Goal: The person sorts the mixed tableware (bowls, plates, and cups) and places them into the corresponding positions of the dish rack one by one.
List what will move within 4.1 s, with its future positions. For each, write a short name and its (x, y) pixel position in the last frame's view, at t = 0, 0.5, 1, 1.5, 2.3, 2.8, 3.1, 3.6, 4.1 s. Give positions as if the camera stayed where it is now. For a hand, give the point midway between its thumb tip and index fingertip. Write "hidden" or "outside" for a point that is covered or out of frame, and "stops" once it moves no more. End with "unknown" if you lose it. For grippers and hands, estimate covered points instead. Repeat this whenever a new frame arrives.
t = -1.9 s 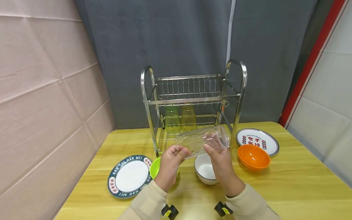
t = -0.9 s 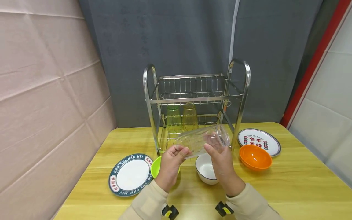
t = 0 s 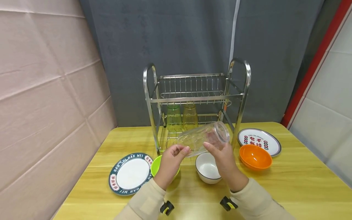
clear plastic cup: (203, 138) (205, 138) (205, 138) (206, 138) (212, 137) (214, 136) (214, 135) (214, 134) (214, 131)
left hand: (189, 149) (189, 150) (185, 148) (178, 145) (159, 135) (153, 130) (152, 126) (153, 123) (154, 122)
right hand: (209, 135) (209, 137) (210, 137) (211, 137) (217, 135) (218, 134) (218, 133) (217, 130) (218, 127)

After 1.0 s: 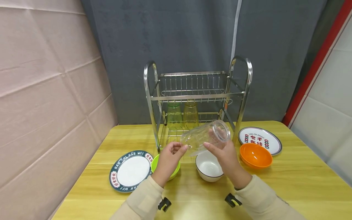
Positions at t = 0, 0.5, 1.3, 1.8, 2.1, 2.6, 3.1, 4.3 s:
clear plastic cup: (206, 137) (206, 137) (212, 136) (214, 135) (214, 134) (215, 133) (215, 130) (212, 126)
left hand: (186, 147) (178, 143) (160, 133) (153, 128) (152, 124) (153, 121) (155, 120) (157, 120)
right hand: (210, 136) (211, 136) (217, 134) (218, 133) (218, 131) (218, 129) (219, 126) (215, 122)

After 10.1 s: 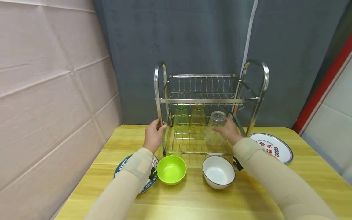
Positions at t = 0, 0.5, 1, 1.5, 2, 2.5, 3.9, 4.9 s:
clear plastic cup: (216, 128) (216, 126) (216, 124) (217, 123) (217, 122) (216, 121) (215, 118) (215, 117)
right hand: (218, 124) (217, 123) (218, 121) (221, 119) (221, 118) (220, 118) (218, 115) (218, 115)

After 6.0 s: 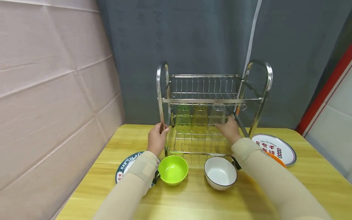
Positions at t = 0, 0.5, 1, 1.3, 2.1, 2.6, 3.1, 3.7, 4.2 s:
left hand: (168, 128) (166, 127) (165, 126) (164, 127) (160, 138) (157, 147) (157, 159) (156, 165) (158, 169)
right hand: (224, 120) (222, 126) (222, 132) (221, 135) unknown

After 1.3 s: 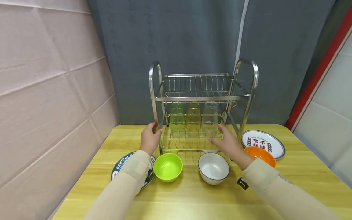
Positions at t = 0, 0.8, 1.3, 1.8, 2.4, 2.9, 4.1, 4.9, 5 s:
lime green bowl: (168, 167) (168, 167) (168, 167) (168, 167) (168, 167) (168, 167) (172, 166) (175, 168) (175, 168)
left hand: (159, 126) (155, 137) (153, 146) (153, 157) (153, 163) (154, 167) (158, 166) (161, 169) (161, 169)

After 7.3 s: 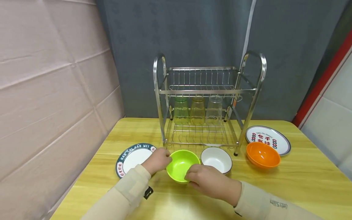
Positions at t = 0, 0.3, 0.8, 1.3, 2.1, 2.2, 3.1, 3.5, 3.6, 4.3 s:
lime green bowl: (183, 166) (183, 166) (184, 164) (185, 161) (184, 154) (184, 154) (183, 139) (181, 135) (181, 135) (178, 127)
left hand: (170, 163) (170, 163) (170, 162) (170, 159) (170, 143) (169, 142) (159, 128) (160, 120) (160, 118) (162, 115)
right hand: (188, 185) (189, 184) (195, 181) (194, 179) (191, 172) (190, 172) (187, 155) (184, 149) (183, 147) (181, 134)

